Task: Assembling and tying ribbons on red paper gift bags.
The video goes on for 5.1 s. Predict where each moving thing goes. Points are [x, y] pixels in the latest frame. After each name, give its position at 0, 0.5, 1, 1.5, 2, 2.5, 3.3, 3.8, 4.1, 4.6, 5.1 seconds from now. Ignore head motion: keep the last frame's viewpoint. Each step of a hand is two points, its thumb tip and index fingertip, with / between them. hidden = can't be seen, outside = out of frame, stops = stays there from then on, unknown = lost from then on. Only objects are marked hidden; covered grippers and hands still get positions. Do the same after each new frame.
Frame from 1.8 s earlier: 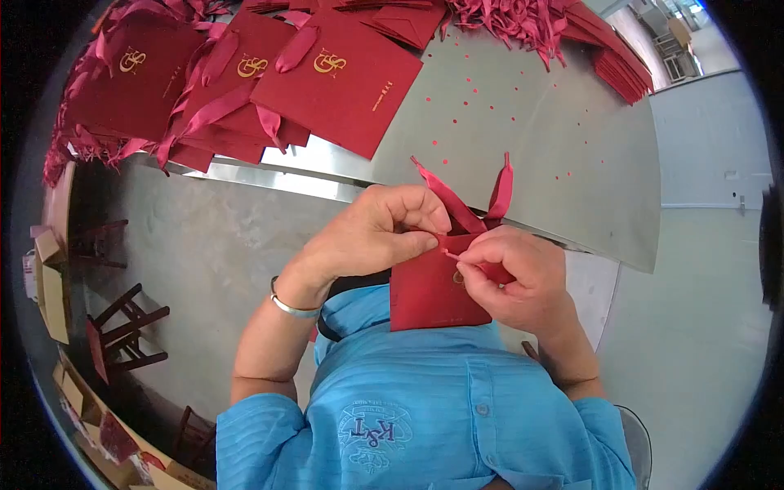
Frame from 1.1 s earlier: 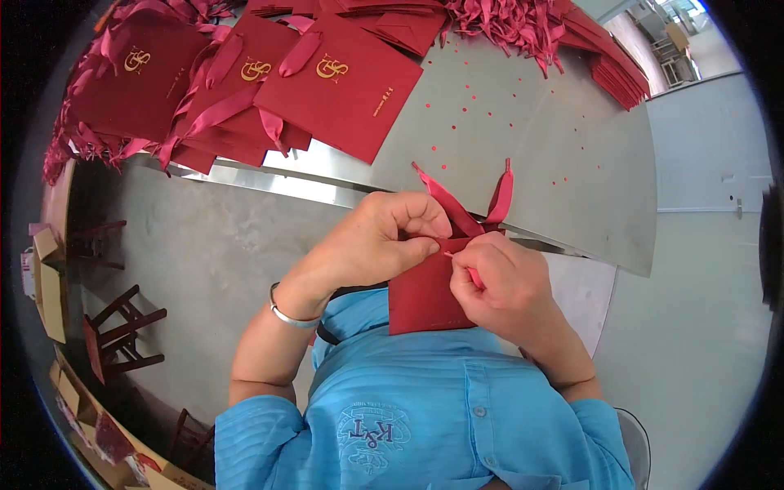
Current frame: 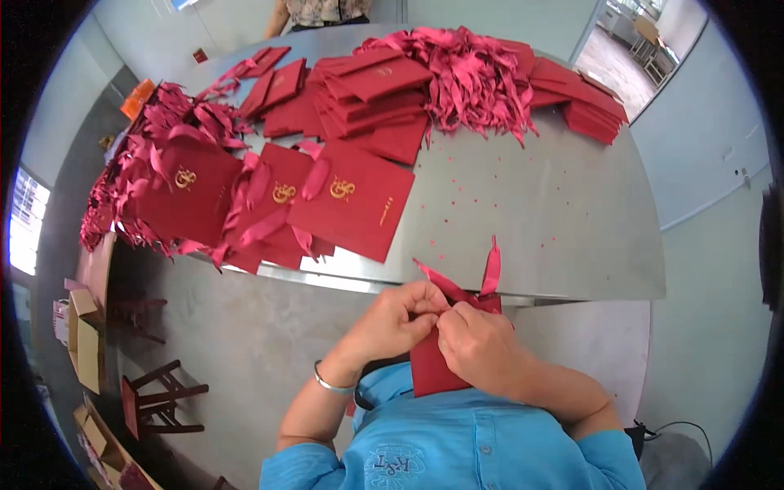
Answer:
red paper gift bag with ribbon handles: [434, 360] [436, 358] [460, 355] [458, 360] [455, 374] [458, 386] [467, 392] [477, 393] [472, 376] [464, 380] [464, 375]
pink satin ribbon: [491, 276] [495, 277] [463, 331] [475, 334] [474, 354] [479, 372] [487, 382] [500, 397] [515, 368] [494, 384] [493, 383]
left hand: [434, 318]/[445, 307] [436, 312]/[445, 301] [437, 321]/[445, 303] [425, 323]/[432, 311] [423, 341]/[431, 334] [432, 352]/[438, 346] [445, 360]/[455, 361] [457, 375]/[471, 375] [446, 355]/[457, 351] [436, 358]/[446, 349] [439, 361]/[442, 351]
right hand: [446, 330]/[453, 332] [443, 324]/[450, 326] [465, 326]/[479, 305] [530, 270]/[537, 259] [548, 251]/[550, 249] [548, 248]/[550, 251] [554, 270]/[557, 264] [481, 350]/[461, 340] [473, 346]/[444, 331] [462, 355]/[430, 332] [460, 353]/[427, 332]

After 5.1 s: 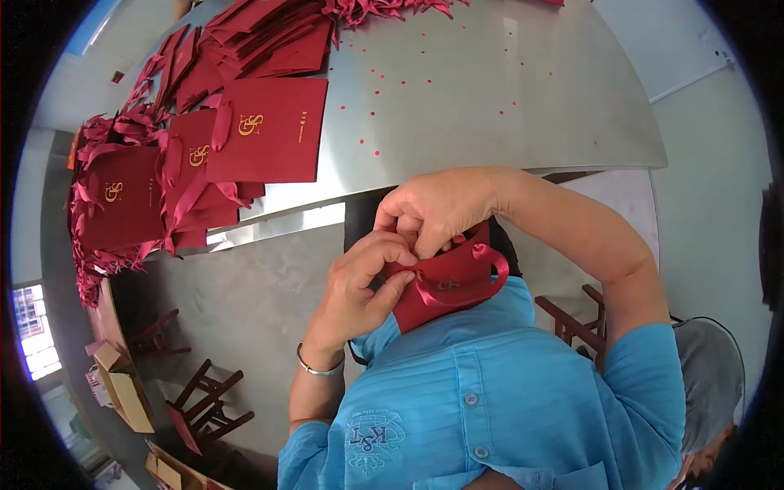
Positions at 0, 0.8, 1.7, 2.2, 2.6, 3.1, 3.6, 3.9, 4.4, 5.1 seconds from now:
red paper gift bag with ribbon handles: [443, 287] [450, 280] [424, 273] [425, 257] [423, 263] [423, 270] [415, 286] [423, 282] [401, 263] [357, 273]
pink satin ribbon: [480, 289] [401, 237] [421, 246] [419, 227] [417, 233] [415, 223] [388, 230] [388, 225] [378, 223] [373, 219]
left hand: [410, 276]/[406, 264] [407, 284]/[400, 277] [353, 276]/[320, 258] [390, 236]/[395, 227] [389, 243]/[394, 235] [396, 257]/[393, 233] [416, 277]/[411, 236] [424, 262]/[421, 238] [390, 239]/[398, 230] [350, 219]/[371, 211]
right hand: [429, 261]/[389, 246] [392, 145]/[379, 132] [453, 256]/[445, 228] [468, 227]/[474, 195] [453, 225]/[454, 214] [463, 214]/[471, 210] [406, 234]/[418, 227] [405, 227]/[410, 225] [417, 268]/[406, 237] [376, 265]/[367, 252]

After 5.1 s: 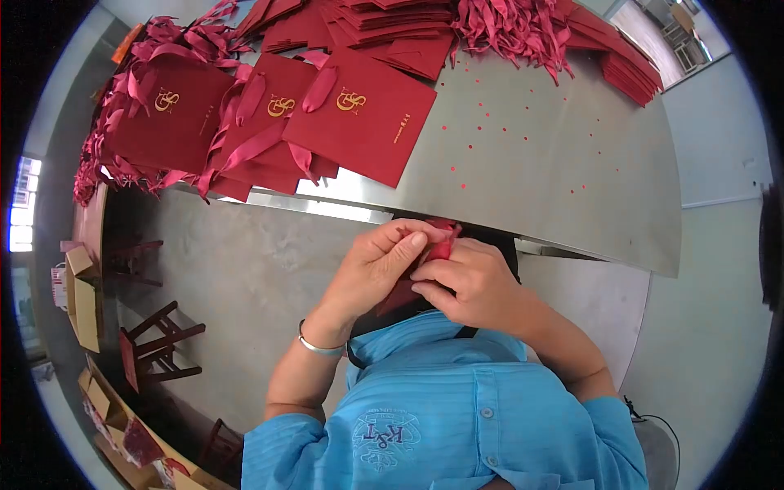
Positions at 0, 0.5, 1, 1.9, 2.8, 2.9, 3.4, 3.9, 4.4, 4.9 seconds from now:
red paper gift bag with ribbon handles: [404, 289] [414, 281] [411, 279] [498, 291] [502, 252] [501, 255] [487, 273] stops
pink satin ribbon: [439, 245] [405, 247] [413, 250] [465, 215] [513, 225] [512, 228] [502, 232] [502, 223] [488, 216] [490, 219]
left hand: [420, 237]/[437, 237] [389, 224]/[405, 230] [372, 263]/[389, 275] [454, 137]/[466, 142] [488, 232]/[487, 209] [486, 235]/[486, 212] [475, 243]/[474, 227] [475, 233]/[476, 220] stops
right hand: [422, 288]/[421, 273] [461, 261]/[461, 254] [427, 274]/[429, 219] [527, 294]/[517, 244] [546, 202]/[528, 193] [548, 197]/[531, 188] [536, 172]/[529, 165] [555, 186]/[562, 168] [497, 229]/[504, 211] [496, 220]/[508, 215]

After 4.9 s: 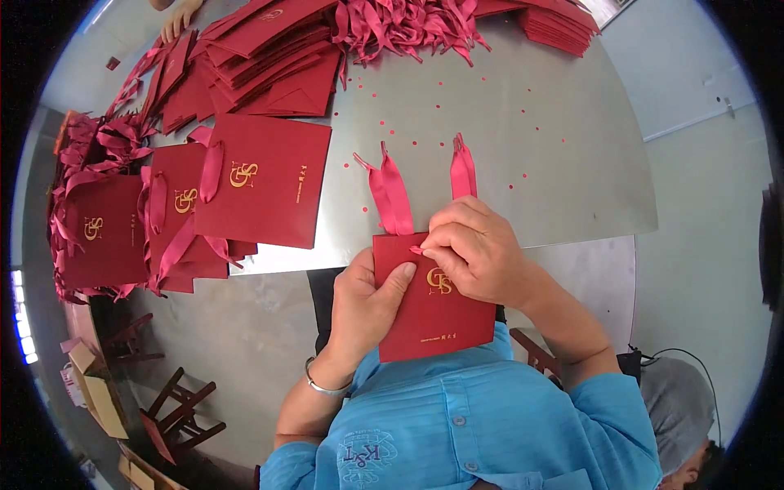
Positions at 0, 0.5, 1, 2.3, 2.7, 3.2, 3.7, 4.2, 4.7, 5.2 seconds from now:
red paper gift bag with ribbon handles: [434, 300] [435, 292] [436, 287] hidden [102, 249] [109, 234] stops
pink satin ribbon: [419, 251] [436, 249] [437, 253] hidden [78, 238] [82, 227] [84, 222] [81, 233] [85, 226] [74, 229]
right hand: [428, 248]/[436, 243] [476, 212]/[476, 204] [465, 210]/[486, 221] [503, 170]/[506, 183] [505, 173]/[509, 188] [504, 175]/[511, 191] [502, 176]/[510, 191] [495, 178]/[502, 191] [493, 188]/[502, 197] [491, 186]/[499, 195]

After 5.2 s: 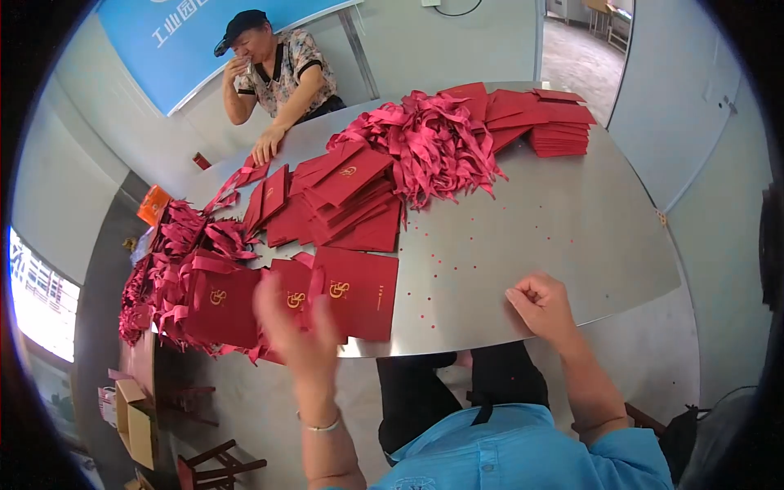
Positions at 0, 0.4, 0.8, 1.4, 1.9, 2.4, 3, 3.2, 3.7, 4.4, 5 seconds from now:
folded red paper gift bag: hidden hidden [509, 110] [506, 102] [493, 101] [495, 115] [474, 168] [474, 177] [486, 188] [484, 183] [497, 191]
left hand: [321, 300]/[282, 280] [492, 269]/[485, 250] [498, 245]/[493, 240] [498, 245]/[495, 244] [500, 247]/[500, 240] [496, 244]/[496, 241] [454, 190]/[453, 190] [463, 198]/[461, 194] [467, 212]/[469, 198] [471, 214]/[456, 177] [500, 225]/[501, 207]
right hand: [513, 293]/[521, 298] [528, 280]/[528, 286] [525, 239]/[522, 236] [495, 118]/[499, 111] [484, 109]/[500, 113] [537, 118]/[540, 122] [534, 203]/[547, 196] [535, 211]/[547, 201] [529, 198]/[542, 157] [526, 207]/[531, 179] [527, 227]/[537, 211]

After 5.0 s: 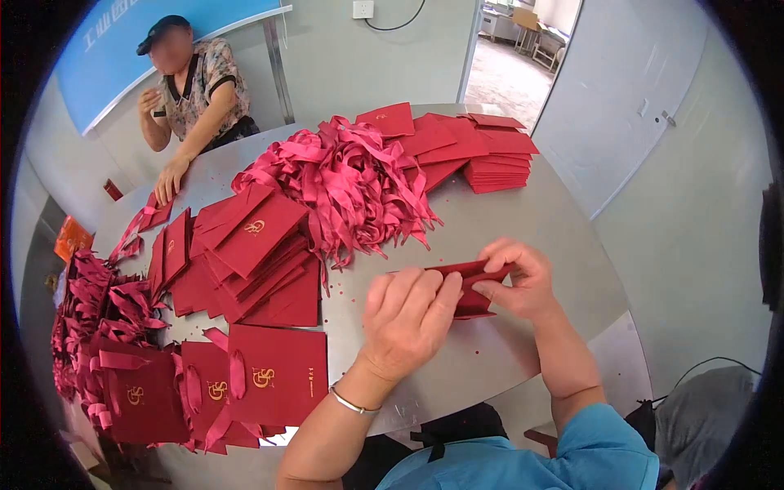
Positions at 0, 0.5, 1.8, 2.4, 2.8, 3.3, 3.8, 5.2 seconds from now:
folded red paper gift bag: [468, 289] [462, 297] [443, 348] [439, 347] [442, 349] [438, 347] [438, 356] [445, 361]
pink satin ribbon: hidden hidden hidden [372, 198] [384, 216] [479, 240] [495, 323] [518, 299]
left hand: [448, 295]/[452, 279] [463, 321]/[461, 316] [447, 299]/[426, 301] [444, 301]/[423, 303] [445, 302]/[425, 301] [442, 299]/[423, 301] [439, 304]/[425, 301] [435, 324]/[444, 312]
right hand: [475, 288]/[489, 271] [477, 320]/[477, 280] [358, 200]/[373, 196] [371, 198]/[372, 197] [407, 224]/[401, 218] [523, 246]/[513, 241] [465, 250]/[463, 243] [448, 288]/[444, 283]

